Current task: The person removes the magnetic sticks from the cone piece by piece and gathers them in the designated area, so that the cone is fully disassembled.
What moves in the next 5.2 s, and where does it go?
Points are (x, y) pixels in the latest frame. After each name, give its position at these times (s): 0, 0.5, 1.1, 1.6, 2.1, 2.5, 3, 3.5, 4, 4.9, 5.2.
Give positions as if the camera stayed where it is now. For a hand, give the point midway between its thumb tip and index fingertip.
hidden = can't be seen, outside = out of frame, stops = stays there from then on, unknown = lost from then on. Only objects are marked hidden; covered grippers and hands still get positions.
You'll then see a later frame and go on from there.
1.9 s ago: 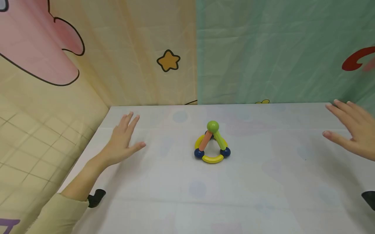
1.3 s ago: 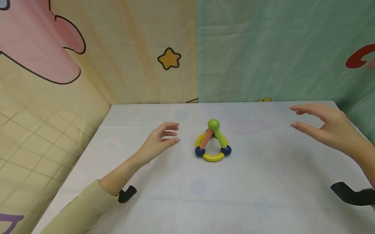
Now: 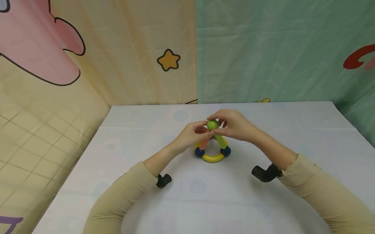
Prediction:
green magnetic ball: (213, 125) (213, 125) (213, 126) (213, 127) (213, 126) (214, 126) (213, 127) (214, 127) (214, 126) (234, 116) (242, 116)
right hand: (209, 128) (208, 128) (209, 128) (208, 129) (209, 129) (210, 128) (209, 129) (210, 129) (212, 127) (232, 115) (240, 115)

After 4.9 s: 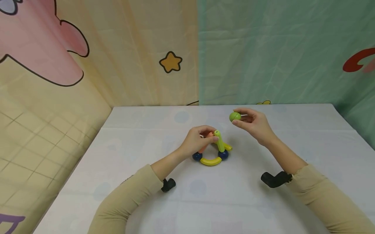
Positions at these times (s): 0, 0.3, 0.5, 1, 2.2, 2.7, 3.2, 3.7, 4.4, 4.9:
green magnetic ball: (235, 117) (243, 117) (248, 118) stops
left hand: (217, 136) (217, 136) (217, 136) (218, 136) (217, 136) (215, 136) (205, 141) (199, 148) stops
right hand: (233, 117) (241, 116) (244, 117) (247, 118) (245, 117) (247, 116) (248, 118) (234, 131) (221, 142) (217, 145)

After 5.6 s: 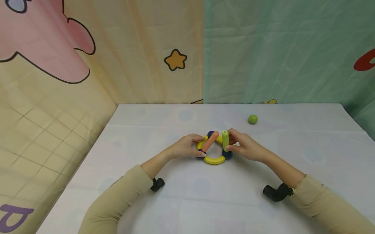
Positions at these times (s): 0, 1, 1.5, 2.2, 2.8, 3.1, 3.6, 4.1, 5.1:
light green magnetic stick: (226, 140) (224, 141) (224, 141) (229, 133) (242, 122) (250, 119) (267, 113) (273, 114) (265, 119)
right hand: (224, 144) (223, 145) (221, 144) (228, 135) (240, 124) (248, 121) (265, 114) (271, 114) (265, 119)

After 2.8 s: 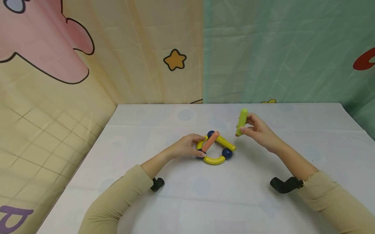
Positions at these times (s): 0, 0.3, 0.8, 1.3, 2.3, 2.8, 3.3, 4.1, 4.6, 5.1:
light green magnetic stick: (241, 122) (249, 119) (267, 113) (273, 114) (264, 118) stops
right hand: (240, 124) (247, 120) (265, 114) (270, 114) (264, 119) (263, 120) (265, 120) (255, 122) (225, 133) (213, 137)

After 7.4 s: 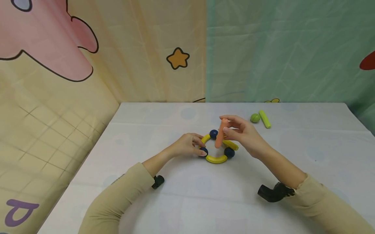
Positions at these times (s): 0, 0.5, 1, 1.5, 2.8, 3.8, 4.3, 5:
orange magnetic stick: (221, 133) (233, 129) (250, 126) (270, 123) (277, 121) (274, 119) stops
left hand: (204, 152) (204, 152) (204, 152) (204, 152) (204, 152) (205, 152) (205, 152) (206, 144)
right hand: (220, 124) (234, 120) (252, 118) (272, 114) (276, 112) (271, 111) (272, 113) (271, 115)

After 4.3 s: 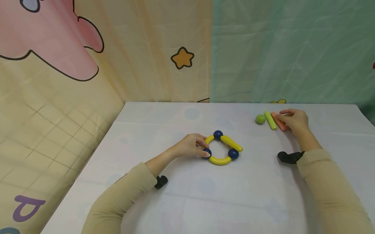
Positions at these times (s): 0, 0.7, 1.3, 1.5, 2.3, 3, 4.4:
straight yellow magnetic stick: (231, 143) (231, 143) (231, 143) (231, 143) (231, 143) (231, 143) (239, 142)
left hand: (208, 153) (210, 144) (213, 136) (215, 135) (219, 134) stops
right hand: (278, 114) (277, 116) (249, 135) (243, 140) (229, 141) (226, 142) (236, 139)

